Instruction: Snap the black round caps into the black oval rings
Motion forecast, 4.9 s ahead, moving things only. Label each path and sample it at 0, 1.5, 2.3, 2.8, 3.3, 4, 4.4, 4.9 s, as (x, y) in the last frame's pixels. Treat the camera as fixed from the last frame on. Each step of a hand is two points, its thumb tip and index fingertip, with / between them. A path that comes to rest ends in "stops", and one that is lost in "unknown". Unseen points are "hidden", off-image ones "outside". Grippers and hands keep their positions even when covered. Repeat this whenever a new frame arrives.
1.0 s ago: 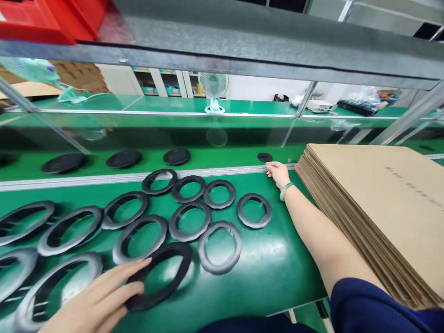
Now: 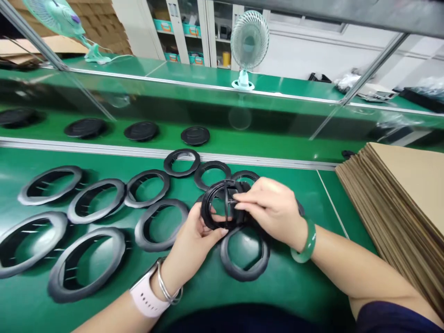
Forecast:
black oval plastic ring: (223, 205) (227, 210) (227, 214) (227, 215) (226, 217) (226, 213) (225, 223) (226, 222)
black round cap: (236, 202) (233, 210) (234, 213) (233, 215) (231, 218) (229, 214) (225, 225) (226, 225)
left hand: (228, 226)/(216, 210) (234, 233)/(219, 211) (234, 236)/(219, 210) (237, 238)/(220, 210) (235, 241)/(219, 212) (234, 238)/(212, 207) (223, 227)/(216, 212) (221, 226)/(216, 214)
right hand: (240, 195)/(236, 197) (236, 213)/(232, 213) (233, 213)/(232, 217) (232, 215)/(231, 218) (233, 217)/(230, 221) (241, 199)/(236, 186) (232, 207)/(232, 203) (229, 222)/(230, 205)

